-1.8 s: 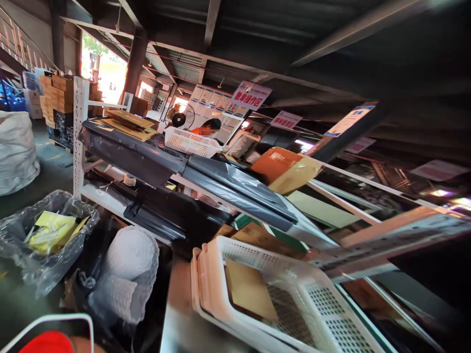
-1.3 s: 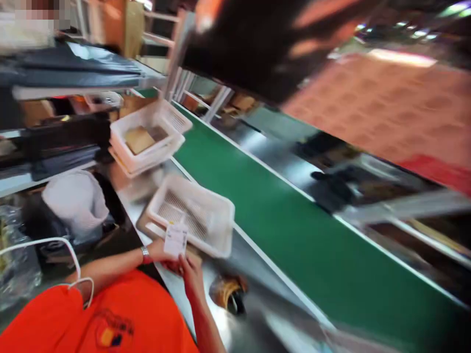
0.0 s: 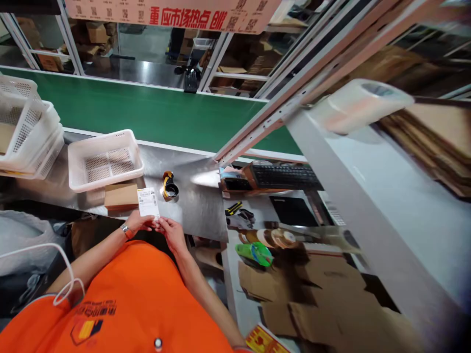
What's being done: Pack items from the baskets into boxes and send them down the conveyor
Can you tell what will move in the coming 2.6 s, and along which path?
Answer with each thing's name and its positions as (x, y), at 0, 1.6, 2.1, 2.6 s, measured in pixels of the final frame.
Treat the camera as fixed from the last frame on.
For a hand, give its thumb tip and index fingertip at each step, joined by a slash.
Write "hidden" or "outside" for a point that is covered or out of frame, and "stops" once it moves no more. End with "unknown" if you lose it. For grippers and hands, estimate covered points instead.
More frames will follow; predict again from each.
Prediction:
white shipping label: (148, 203) (184, 221) (171, 197) (142, 201)
small sealed cardboard box: (121, 196) (121, 196) (121, 196) (146, 213)
left hand: (157, 217)/(155, 217) (169, 215)/(171, 217) (120, 200)/(115, 206) unknown
right hand: (158, 218)/(157, 218) (195, 235)/(196, 234) (158, 202)/(158, 204) (148, 200)/(151, 204)

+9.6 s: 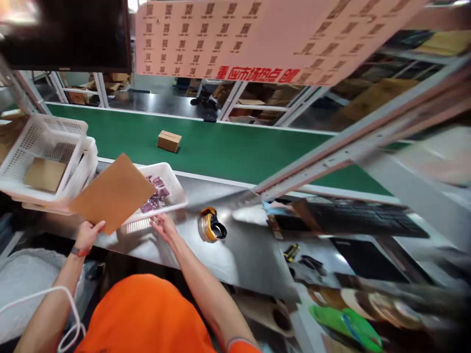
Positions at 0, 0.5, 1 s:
folding brown cardboard carton: (114, 193) (173, 243) (172, 243)
left hand: (108, 219)/(101, 229) (157, 252)/(150, 246) (157, 232)/(154, 235)

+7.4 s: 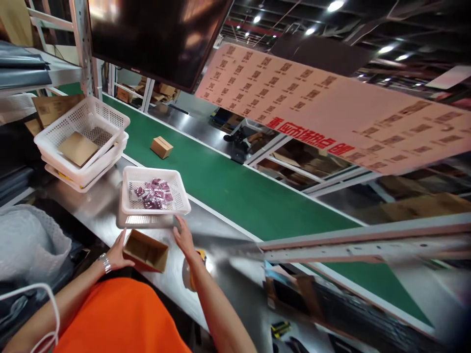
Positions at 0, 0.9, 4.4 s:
white plastic basket: (155, 192) (169, 223) (170, 224)
bunch of purple packets: (154, 194) (167, 224) (162, 221)
left hand: (134, 263)/(127, 229) (129, 241)/(132, 234) (129, 243)/(131, 237)
right hand: (174, 229)/(173, 216) (154, 232)/(168, 215) (166, 233)/(164, 227)

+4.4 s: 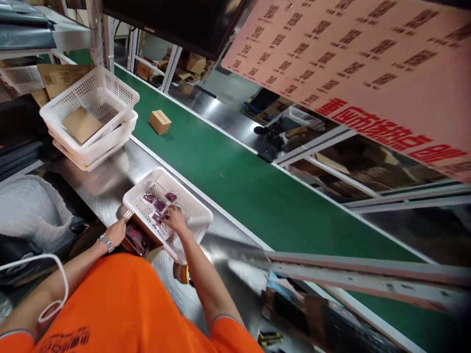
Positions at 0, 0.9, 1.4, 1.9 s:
bunch of purple packets: (161, 209) (152, 201) (174, 198) (143, 233)
right hand: (164, 221)/(164, 214) (150, 207)/(147, 203) (167, 195)/(173, 197) (144, 238)/(145, 221)

